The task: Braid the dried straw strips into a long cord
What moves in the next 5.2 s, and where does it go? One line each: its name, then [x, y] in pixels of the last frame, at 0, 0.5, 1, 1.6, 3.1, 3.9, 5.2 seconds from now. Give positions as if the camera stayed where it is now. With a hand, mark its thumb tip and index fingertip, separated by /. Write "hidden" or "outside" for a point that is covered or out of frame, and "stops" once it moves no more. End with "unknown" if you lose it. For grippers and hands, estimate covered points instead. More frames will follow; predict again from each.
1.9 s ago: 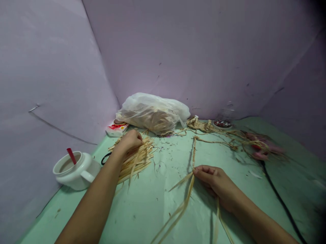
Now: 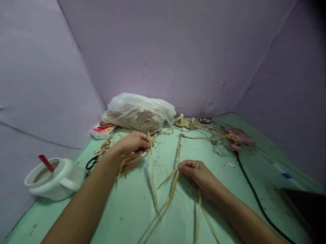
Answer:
dried straw strip: [153, 173] [126, 149] [104, 124] hidden hidden hidden hidden
dried straw strip: hidden hidden hidden hidden [144, 170] [160, 200] [160, 192]
left hand: [152, 147]/[150, 148] [120, 131]/[121, 133] [101, 118]/[100, 117] [111, 144]/[114, 147] [154, 151]/[151, 155] [149, 165]/[152, 168] [167, 151]/[167, 152]

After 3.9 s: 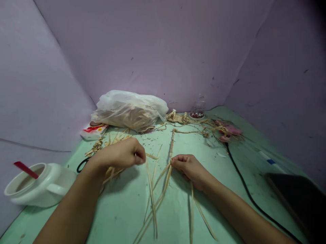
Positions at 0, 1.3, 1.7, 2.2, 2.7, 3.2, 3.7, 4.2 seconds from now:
dried straw strip: [152, 197] [155, 188] [152, 199] [188, 208] hidden hidden hidden hidden
left hand: [140, 163]/[144, 166] [160, 147]/[160, 148] [158, 159]/[149, 162] [174, 164]/[174, 167] [175, 161]/[174, 165] [175, 162]/[173, 165] [169, 166]/[169, 161] [180, 181]/[185, 182]

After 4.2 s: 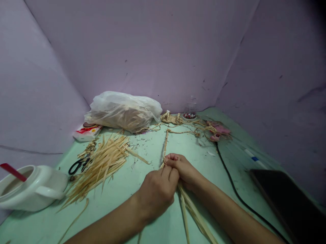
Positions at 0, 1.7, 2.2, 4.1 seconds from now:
right hand: [164, 161]/[167, 163] [169, 168]/[169, 172] [170, 184]/[173, 189] [165, 168]/[167, 166]

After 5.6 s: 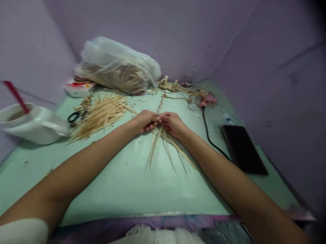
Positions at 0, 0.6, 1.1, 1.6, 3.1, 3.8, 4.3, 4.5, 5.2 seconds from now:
left hand: [161, 121]/[160, 121] [161, 119]/[160, 121] [209, 192]/[243, 196] [165, 112]/[168, 110] [157, 122]/[157, 125] [158, 122]/[159, 123] [159, 119]/[158, 121] [159, 119]/[157, 121] [157, 124]/[156, 126]

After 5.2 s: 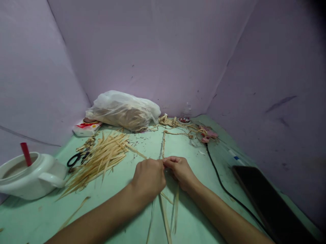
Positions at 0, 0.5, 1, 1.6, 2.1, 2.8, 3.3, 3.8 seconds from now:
left hand: [161, 169]/[160, 170] [147, 186]/[151, 186] [156, 154]/[156, 150] [160, 167]/[161, 170] [162, 167]/[158, 168] [162, 167]/[159, 164] [157, 169]/[159, 172] [166, 191]/[171, 183]
right hand: [163, 162]/[162, 164] [164, 161]/[163, 163] [163, 161]/[166, 165] [168, 167]/[165, 170] [167, 171]/[165, 173] [165, 157]/[166, 160] [160, 164]/[163, 168] [161, 164]/[164, 166]

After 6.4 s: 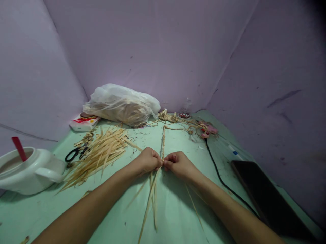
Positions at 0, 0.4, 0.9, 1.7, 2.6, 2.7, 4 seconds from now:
left hand: [160, 166]/[160, 169] [160, 167]/[159, 170] [160, 157]/[161, 157] [158, 167]/[159, 168] [163, 166]/[159, 165] [163, 165]/[158, 164] unknown
right hand: [164, 165]/[164, 169] [165, 165]/[164, 165] [165, 165]/[166, 167] [168, 166]/[166, 166] [159, 185]/[164, 190] [168, 157]/[172, 169] [162, 165]/[164, 164]

